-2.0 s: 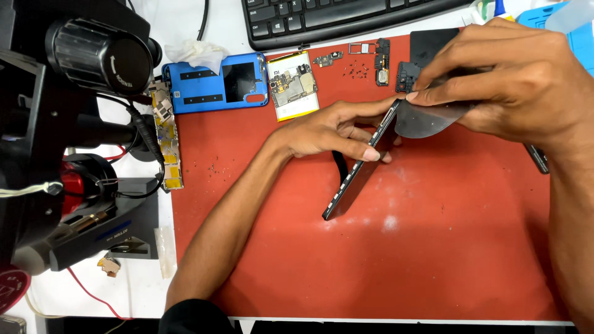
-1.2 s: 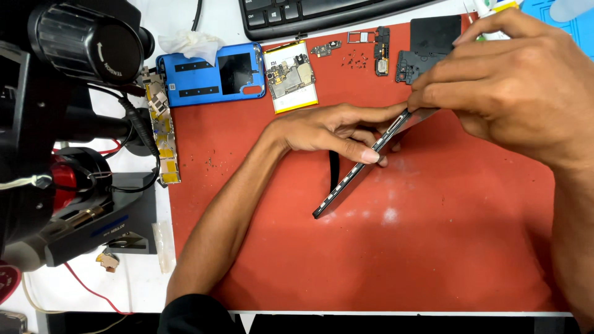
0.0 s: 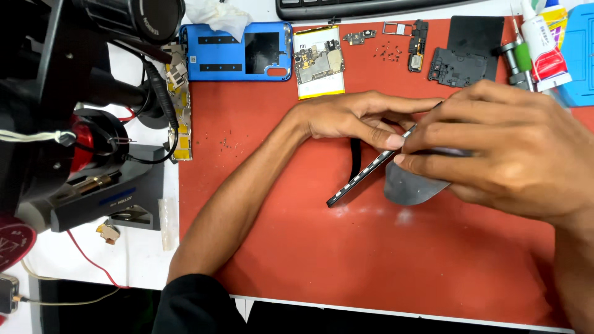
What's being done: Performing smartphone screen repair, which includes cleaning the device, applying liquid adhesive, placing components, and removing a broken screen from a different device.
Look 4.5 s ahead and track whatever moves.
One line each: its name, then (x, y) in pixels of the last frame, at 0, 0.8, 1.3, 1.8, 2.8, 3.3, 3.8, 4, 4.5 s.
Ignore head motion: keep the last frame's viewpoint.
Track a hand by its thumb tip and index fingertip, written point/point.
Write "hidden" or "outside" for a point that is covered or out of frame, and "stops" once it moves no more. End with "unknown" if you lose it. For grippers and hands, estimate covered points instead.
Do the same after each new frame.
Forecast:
thin metal pry card: (418, 181) (399, 175) (395, 174) (387, 171) (391, 174) (364, 203) (357, 211) (357, 211) (350, 217)
right hand: (425, 157)/(403, 158) (416, 150)/(395, 158) (409, 150)/(395, 157) (402, 138)/(400, 151) (397, 141)/(392, 153) (375, 172)/(364, 181) (367, 184)/(352, 188) (367, 184)/(354, 189) (363, 189)/(350, 194)

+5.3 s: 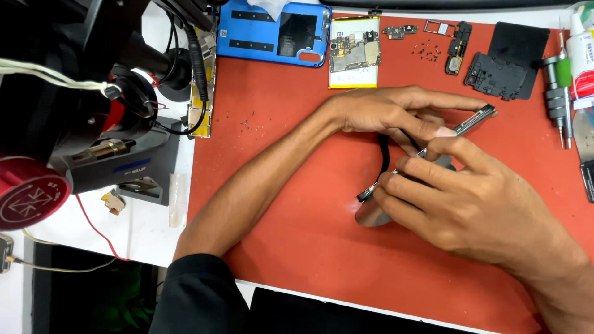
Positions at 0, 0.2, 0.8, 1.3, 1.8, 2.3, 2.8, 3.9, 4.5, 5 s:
black cracked phone screen: (424, 154) (428, 153) (424, 158) (429, 158) (429, 152) (428, 152) (442, 138) (452, 134) (463, 125) (466, 119)
black phone frame with grey inner plate: (424, 152) (429, 150) (424, 154) (428, 152) (426, 133) (427, 148) (440, 136) (450, 133) (462, 127) (465, 121)
thin metal pry card: (375, 212) (384, 209) (432, 170) (467, 147) (489, 117) (502, 107) (529, 113) (515, 119) (521, 135) (531, 146)
left hand: (444, 139)/(488, 109) (444, 142)/(490, 111) (451, 137)/(489, 112) (459, 126)/(487, 109) (435, 162)/(478, 138) (433, 146)/(468, 132) (442, 129)/(477, 96) (462, 163)/(462, 99) (472, 155)/(462, 93) (484, 150)/(477, 89)
right hand: (397, 182)/(401, 190) (384, 188)/(419, 191) (472, 125)/(436, 140) (522, 95)/(473, 119) (501, 104)/(495, 111) (501, 140)/(482, 93) (514, 129)/(485, 94) (509, 138)/(486, 99) (513, 145)/(502, 105) (523, 124)/(505, 105)

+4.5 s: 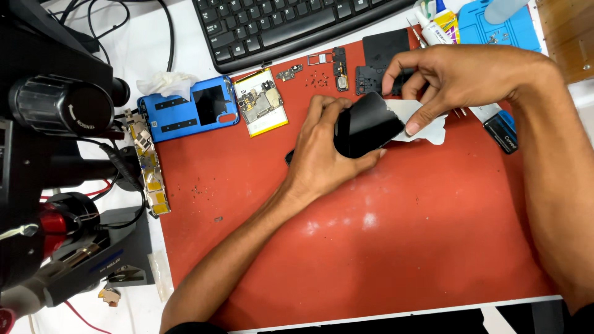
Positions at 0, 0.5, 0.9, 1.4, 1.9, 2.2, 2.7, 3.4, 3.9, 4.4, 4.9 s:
black cracked phone screen: (362, 132) (358, 128) (357, 129) (361, 123) (360, 119) (356, 115) (345, 121) (343, 116) (336, 130) (332, 143) (331, 153)
black phone frame with grey inner plate: (362, 134) (358, 130) (357, 131) (361, 125) (360, 121) (356, 117) (345, 124) (343, 120) (336, 130) (332, 143) (331, 153)
thin metal pry card: (414, 122) (419, 131) (410, 132) (398, 120) (400, 116) (400, 115) (388, 125) (378, 139) (372, 136) (372, 143) (369, 151)
left hand: (379, 154)/(351, 107) (379, 149)/(358, 101) (367, 165)/(356, 83) (373, 145)/(345, 87) (372, 140)/(344, 89) (373, 134)/(340, 89) (353, 127)/(323, 76) (367, 119)/(322, 70) (338, 95)/(333, 62) (337, 110)/(324, 84) (339, 138)/(316, 99)
right hand: (410, 133)/(390, 103) (402, 117)/(388, 104) (395, 123)/(397, 101) (394, 129)/(374, 93) (402, 123)/(385, 88) (400, 123)/(422, 132) (379, 131)/(396, 141) (374, 148)/(382, 155) (370, 145)/(378, 150) (368, 151)/(373, 157) (367, 158)/(376, 161)

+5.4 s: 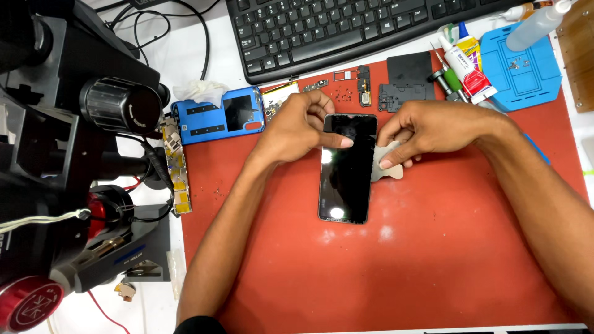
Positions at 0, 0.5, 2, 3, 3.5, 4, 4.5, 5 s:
black cracked phone screen: (347, 168) (348, 168) (347, 169) (348, 168) (353, 170) (353, 172) (349, 137) (348, 131)
black phone frame with grey inner plate: (347, 168) (348, 168) (347, 169) (348, 168) (355, 171) (378, 175) (373, 146) (369, 151)
thin metal pry card: (387, 162) (388, 163) (387, 162) (392, 153) (385, 130) (390, 136) (387, 108) (388, 105)
left hand: (351, 145)/(328, 120) (344, 139)/(326, 117) (345, 135)/(341, 120) (348, 134)/(340, 131) (354, 137)/(344, 134) (352, 142)/(348, 131) (344, 103)/(350, 61) (376, 132)/(355, 50)
right hand: (382, 168)/(389, 173) (388, 151)/(373, 111) (381, 138)/(378, 119) (399, 145)/(384, 145) (388, 139)/(376, 114) (387, 145)/(389, 143) (387, 118)/(400, 113) (386, 116)/(400, 114)

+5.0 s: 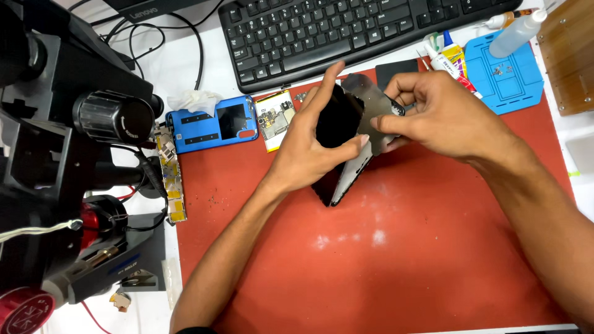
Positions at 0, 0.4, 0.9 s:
black cracked phone screen: (336, 139) (332, 145) (317, 142)
left hand: (363, 139)/(340, 61) (363, 141)/(347, 68) (345, 137)/(336, 57)
right hand: (372, 124)/(386, 122) (382, 128)/(390, 126) (388, 122)/(403, 121)

